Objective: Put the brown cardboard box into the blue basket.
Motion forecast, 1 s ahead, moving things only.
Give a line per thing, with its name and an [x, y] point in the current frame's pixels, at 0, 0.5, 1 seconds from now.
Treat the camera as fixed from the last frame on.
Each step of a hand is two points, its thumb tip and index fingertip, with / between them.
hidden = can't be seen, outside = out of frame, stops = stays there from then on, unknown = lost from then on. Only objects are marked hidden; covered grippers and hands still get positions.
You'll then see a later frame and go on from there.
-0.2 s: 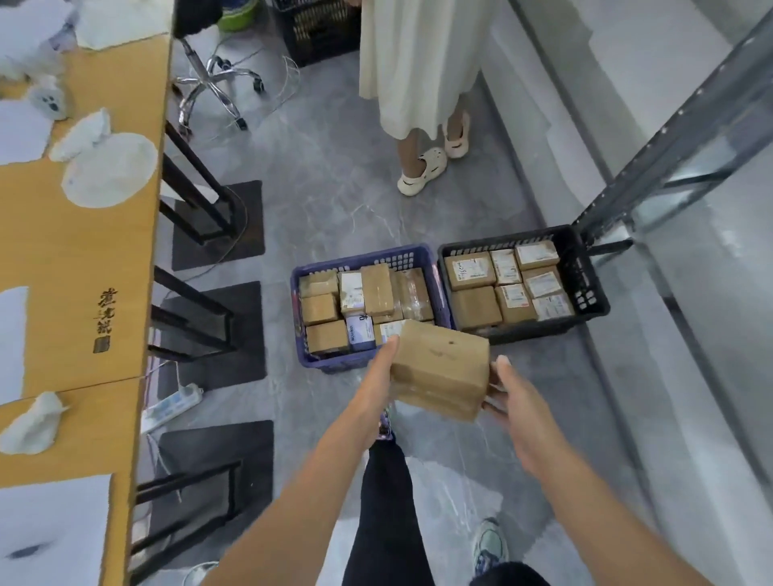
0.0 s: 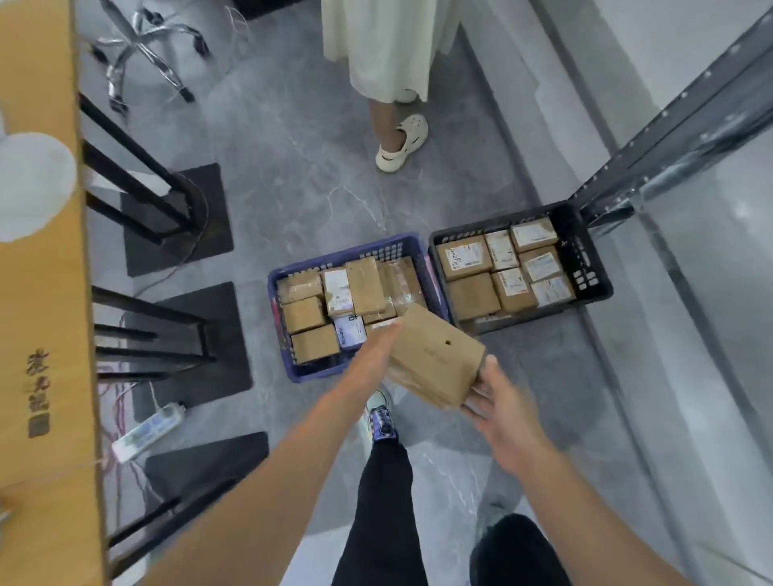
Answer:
plain brown cardboard box with a small dark mark: [435, 355] [417, 289] [411, 273]
left hand: [400, 318]/[403, 328] [406, 267]/[403, 273] [404, 262]/[399, 260]
right hand: [485, 359]/[462, 362] [427, 314]/[422, 312] [415, 295]/[413, 293]

